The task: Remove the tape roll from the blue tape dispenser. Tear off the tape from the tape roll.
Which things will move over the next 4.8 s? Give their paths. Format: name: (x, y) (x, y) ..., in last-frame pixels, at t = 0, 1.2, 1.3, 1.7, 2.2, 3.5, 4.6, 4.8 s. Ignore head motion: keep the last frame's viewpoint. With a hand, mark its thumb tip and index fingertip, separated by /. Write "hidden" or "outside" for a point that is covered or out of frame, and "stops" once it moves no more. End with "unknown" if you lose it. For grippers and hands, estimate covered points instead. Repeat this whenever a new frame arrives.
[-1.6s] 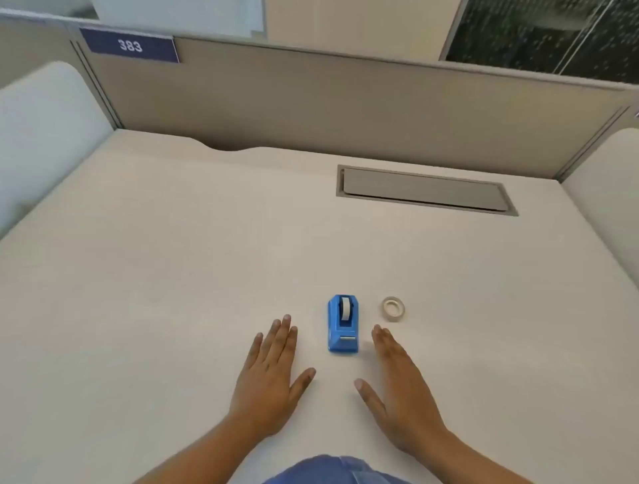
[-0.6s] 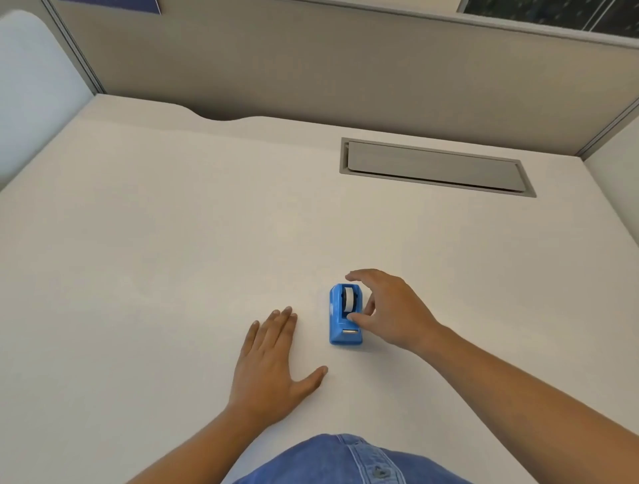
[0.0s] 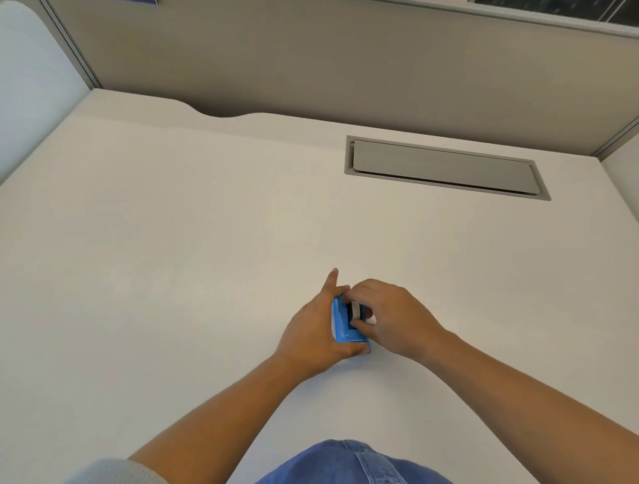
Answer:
white tape roll: (355, 310) (355, 304) (356, 302) (362, 295) (382, 332) (389, 358) (393, 352) (398, 357)
black dispenser spindle: hidden (360, 304) (361, 302) (356, 297) (368, 331) (400, 364) (379, 347) (381, 352)
left hand: (370, 347)/(337, 267) (360, 347)/(337, 266) (360, 348)/(338, 266) (360, 352)/(350, 278) (377, 341)/(365, 318) (406, 379)/(383, 344) (399, 370)/(369, 342) (397, 371)/(377, 335)
right hand: (358, 320)/(344, 307) (353, 321)/(349, 304) (355, 321)/(348, 305) (358, 311)/(354, 297) (371, 351)/(362, 329) (380, 397)/(396, 356) (389, 398)/(391, 342) (380, 397)/(396, 345)

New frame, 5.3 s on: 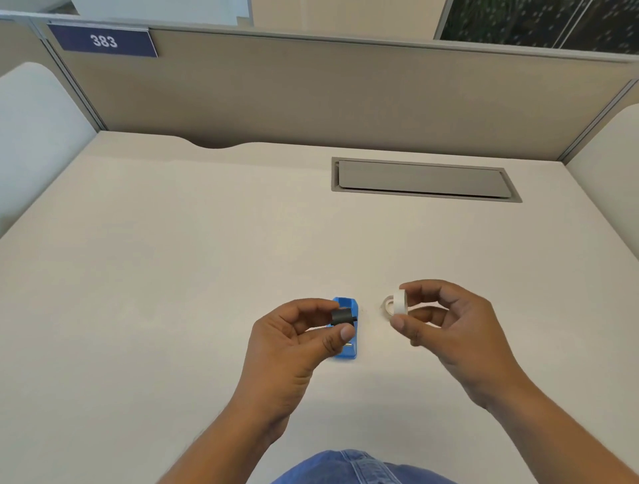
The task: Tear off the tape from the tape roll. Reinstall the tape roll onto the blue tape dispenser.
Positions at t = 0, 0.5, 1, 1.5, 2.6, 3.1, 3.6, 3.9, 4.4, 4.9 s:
white tape roll: (399, 302) (400, 338) (402, 338) (402, 338) hidden hidden hidden hidden hidden hidden
clear beige tape roll: (387, 306) (387, 306) (387, 306) (395, 293) (375, 344) (369, 344) (359, 332) (356, 316) (352, 305) (351, 309)
black dispenser spindle: (342, 315) (339, 311) (341, 310) (334, 314) (368, 346) (368, 347) (359, 331) (355, 316) (347, 304) (346, 308)
left hand: (355, 335)/(345, 310) (343, 326)/(339, 305) (339, 323)/(339, 304) (331, 324)/(330, 307) (359, 351)/(364, 334) (359, 348)/(364, 343) (344, 333)/(354, 335) (345, 313)/(351, 315) (335, 295)/(340, 293) (337, 302)/(339, 298)
right hand: (392, 324)/(400, 294) (390, 351)/(404, 325) (398, 320)/(405, 297) (386, 302)/(378, 281) (373, 372)/(380, 323) (368, 374)/(382, 334) (370, 340)/(367, 332) (368, 321)/(364, 321) (358, 310)/(352, 306) (356, 313)/(354, 310)

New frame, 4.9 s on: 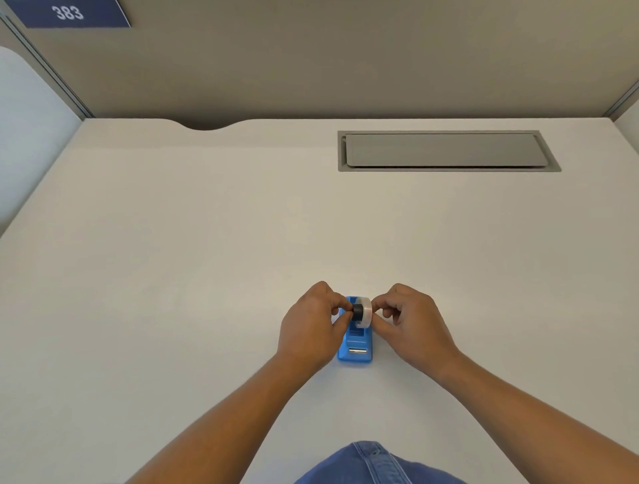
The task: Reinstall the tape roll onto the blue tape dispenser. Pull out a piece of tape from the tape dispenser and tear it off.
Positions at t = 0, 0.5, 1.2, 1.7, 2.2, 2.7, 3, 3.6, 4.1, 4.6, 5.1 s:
left hand: (348, 305)/(351, 299) (355, 314)/(353, 296) (360, 306)/(358, 292) (350, 316)/(344, 281) (358, 352)/(345, 275) (360, 354)/(345, 277) (361, 355)/(345, 277) (363, 354)/(340, 270) (364, 354)/(339, 271) (363, 359)/(343, 279) (373, 347)/(358, 299)
right hand: (370, 316)/(368, 313) (368, 315)/(367, 312) (368, 319)/(368, 309) (365, 325)/(362, 294) (357, 321)/(342, 300) (363, 315)/(354, 311) (366, 320)/(352, 314) (366, 317)/(359, 312) (367, 323)/(359, 305) (366, 338)/(356, 294) (365, 338)/(364, 291)

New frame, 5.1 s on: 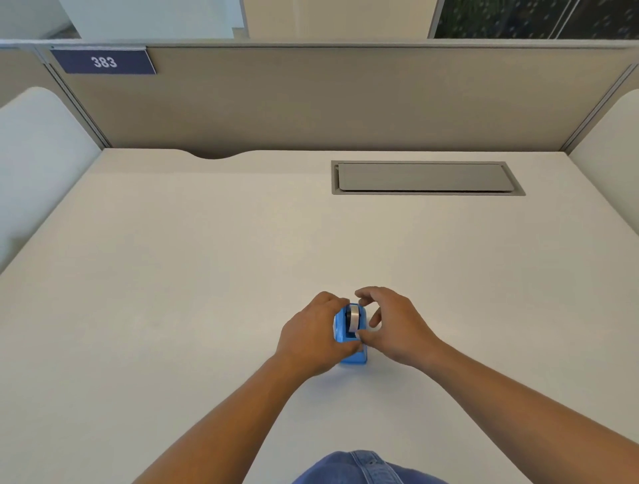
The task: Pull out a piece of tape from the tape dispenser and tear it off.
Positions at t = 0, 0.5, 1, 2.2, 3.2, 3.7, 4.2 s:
left hand: (365, 340)/(351, 299) (348, 310)/(351, 301) (344, 309)/(348, 316) (345, 353)/(349, 290) (352, 359)/(350, 300) stops
right hand: (357, 334)/(356, 292) (352, 325)/(354, 300) (354, 322)/(349, 308) (360, 326)/(356, 329) (358, 369)/(357, 371) (360, 385)/(361, 382) (362, 374)/(364, 374)

